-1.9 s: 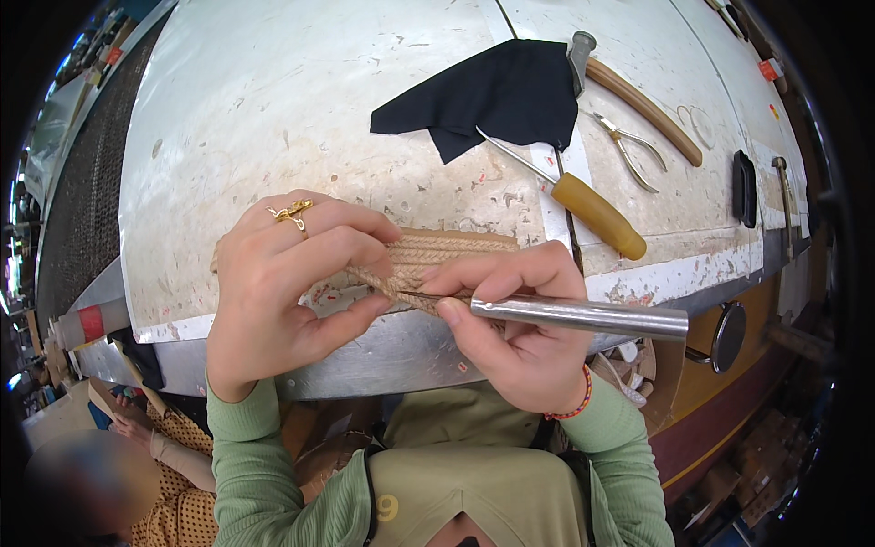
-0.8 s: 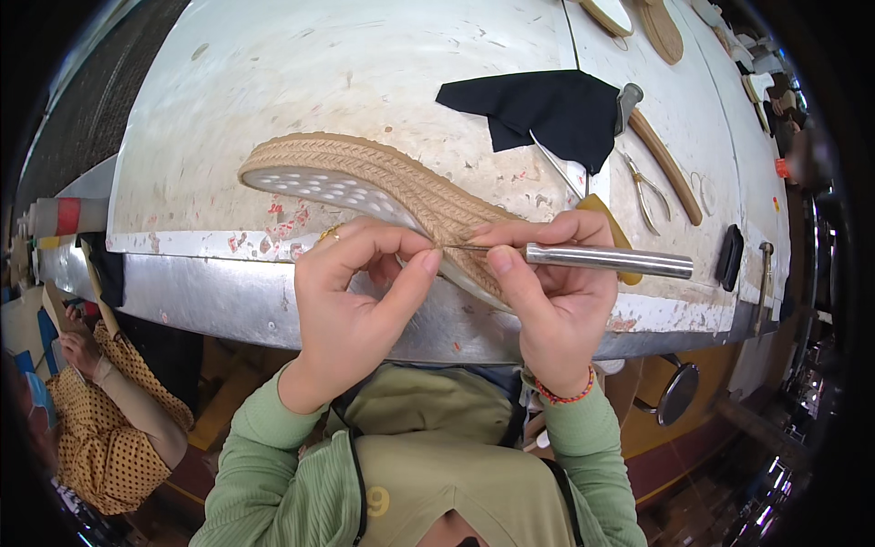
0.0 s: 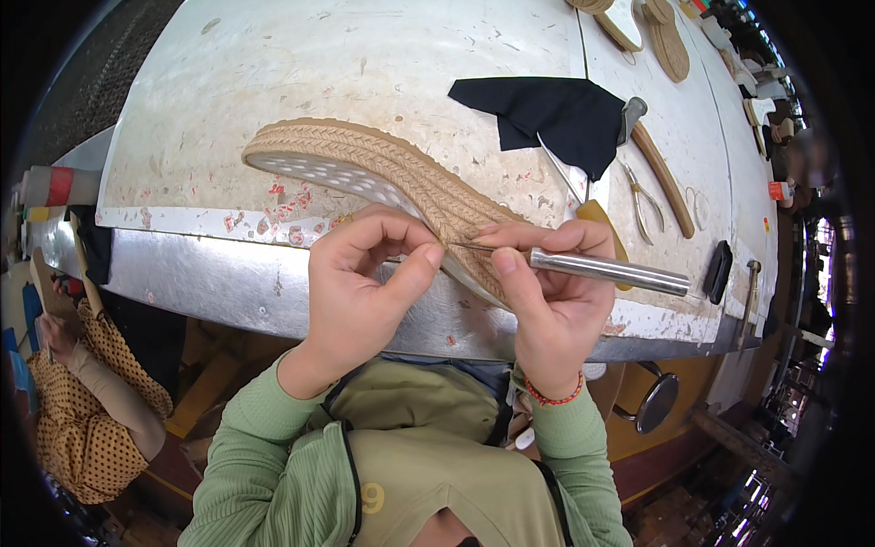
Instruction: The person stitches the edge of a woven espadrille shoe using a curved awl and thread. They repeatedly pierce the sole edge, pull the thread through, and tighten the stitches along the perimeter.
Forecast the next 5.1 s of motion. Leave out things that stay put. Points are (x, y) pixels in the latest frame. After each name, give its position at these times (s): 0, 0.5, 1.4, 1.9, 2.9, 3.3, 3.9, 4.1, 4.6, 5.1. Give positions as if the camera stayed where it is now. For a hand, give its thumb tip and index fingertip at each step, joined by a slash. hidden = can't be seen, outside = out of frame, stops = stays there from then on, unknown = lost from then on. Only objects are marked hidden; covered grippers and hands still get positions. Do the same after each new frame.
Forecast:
woven espadrille wedge sole: (410, 189) (412, 187) (419, 180) (416, 176) (415, 164) (418, 156) (416, 156) (417, 155) (420, 166) (421, 170)
silver metal-handled blade tool: (585, 267) (582, 274) (592, 277) (593, 283) (586, 314) (586, 314) (570, 329) (570, 331) (556, 348) (563, 328)
left hand: (434, 255)/(433, 248) (437, 251)/(431, 246) (434, 242)/(429, 237) (436, 243)/(430, 238) (445, 249)/(432, 234) (454, 245)/(444, 243) (453, 239)/(445, 234) (448, 240)/(442, 237) (436, 239)/(432, 230) (433, 240)/(423, 236)
right hand: (500, 257)/(550, 238) (487, 259)/(540, 240) (500, 258)/(549, 242) (494, 262)/(549, 249) (495, 273)/(557, 274) (506, 274)/(566, 276) (487, 278)/(539, 283) (482, 279)/(537, 283) (460, 282)/(496, 284) (470, 280)/(516, 275)

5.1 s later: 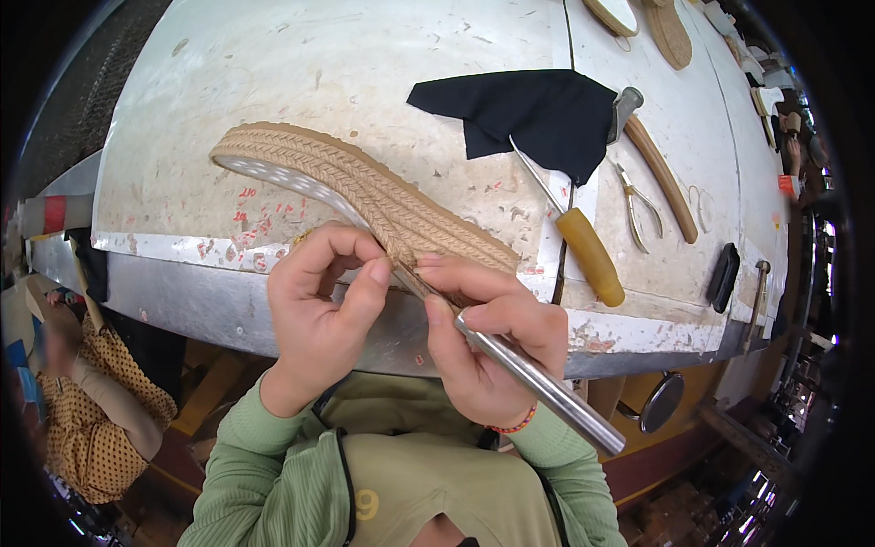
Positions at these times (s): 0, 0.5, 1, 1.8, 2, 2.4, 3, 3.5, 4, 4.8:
woven espadrille wedge sole: (366, 194) (364, 189) (366, 182) (366, 179) (364, 182) (363, 183) (366, 176) (370, 176) (365, 196) (367, 206)
silver metal-handled blade tool: (520, 365) (542, 341) (550, 335) (550, 327) (545, 324) (554, 318) (561, 319) (564, 316) (562, 319) (558, 310)
left hand: (386, 266)/(378, 261) (390, 268)/(383, 262) (398, 262)/(388, 255) (394, 262)/(388, 250) (389, 263)/(385, 254) (387, 262)/(380, 257) (394, 266)/(389, 260) (401, 267)/(396, 260) (382, 279)/(383, 273) (379, 267)/(372, 257)
right hand: (422, 310)/(465, 309) (438, 301)/(495, 294) (451, 294)/(512, 291) (454, 290)/(514, 283) (449, 293)/(505, 281) (458, 286)/(516, 275) (469, 288)/(532, 278) (472, 287)/(535, 275) (462, 293)/(520, 280) (459, 288)/(506, 272)

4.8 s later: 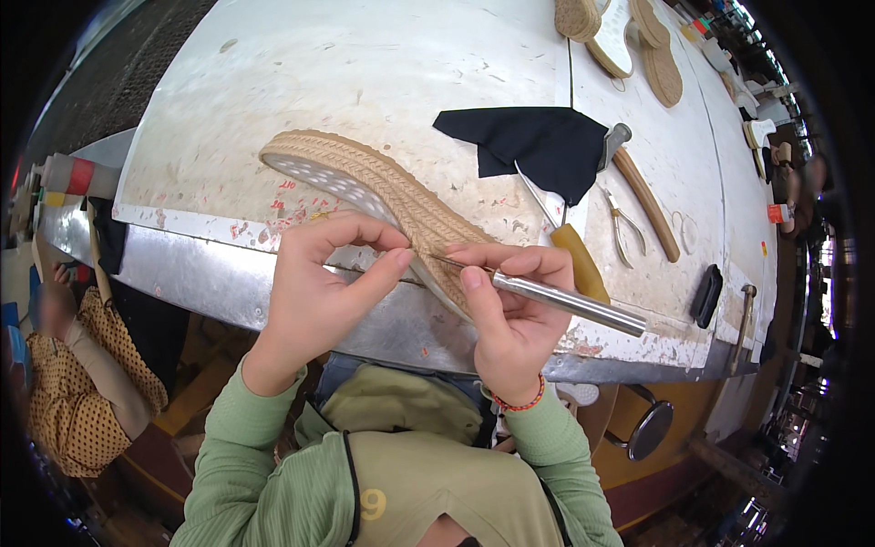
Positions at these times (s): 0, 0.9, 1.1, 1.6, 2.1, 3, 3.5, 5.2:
left hand: (401, 256)/(395, 248) (400, 250)/(395, 243) (398, 249)/(393, 246) (390, 258)/(386, 253) (388, 256)/(386, 247) (387, 269)/(380, 269) (383, 263)/(384, 253) (407, 264)/(400, 258)
right hand: (468, 275)/(507, 263) (460, 277)/(499, 262) (458, 279)/(496, 263) (453, 282)/(491, 267) (454, 280)/(495, 265) (447, 281)/(488, 269) (457, 268)/(489, 250) (459, 284)/(500, 271)

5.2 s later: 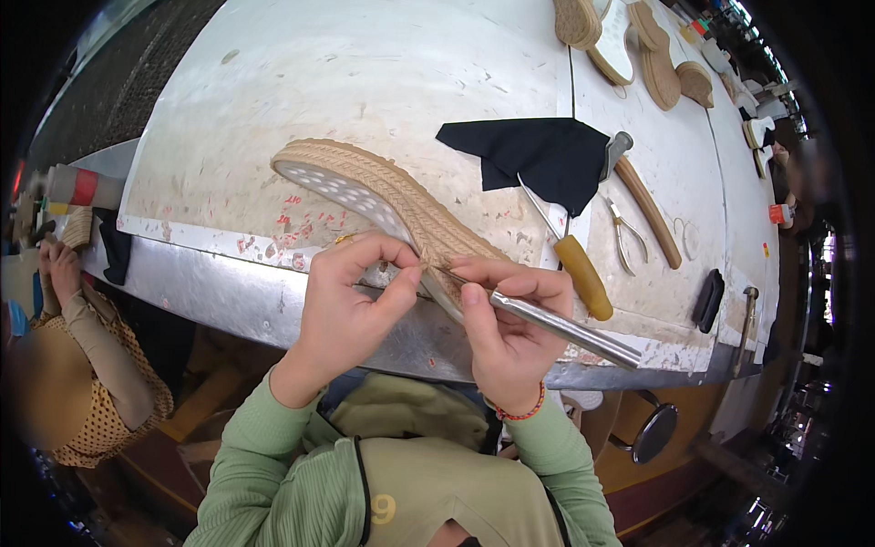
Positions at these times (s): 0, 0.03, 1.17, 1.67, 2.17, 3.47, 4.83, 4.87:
woven espadrille wedge sole: (402, 208) (402, 208) (410, 199) (413, 210) (410, 229) (405, 220) stops
silver metal-handled blade tool: (547, 320) (547, 319) (511, 337) (571, 304) (698, 284) (725, 277) stops
left hand: (414, 273)/(408, 267) (415, 273)/(408, 268) (421, 260)/(419, 254) (426, 271)/(411, 265) (393, 253)/(381, 258) (260, 129)/(275, 140) (324, 91)/(323, 94) (324, 91)/(323, 94)
right hand: (466, 293)/(505, 280) (466, 293)/(506, 281) (458, 286)/(489, 288) (483, 276)/(517, 263) (605, 247)/(627, 233) (573, 264)/(589, 247) (563, 243)/(572, 234) (563, 245)/(572, 237)

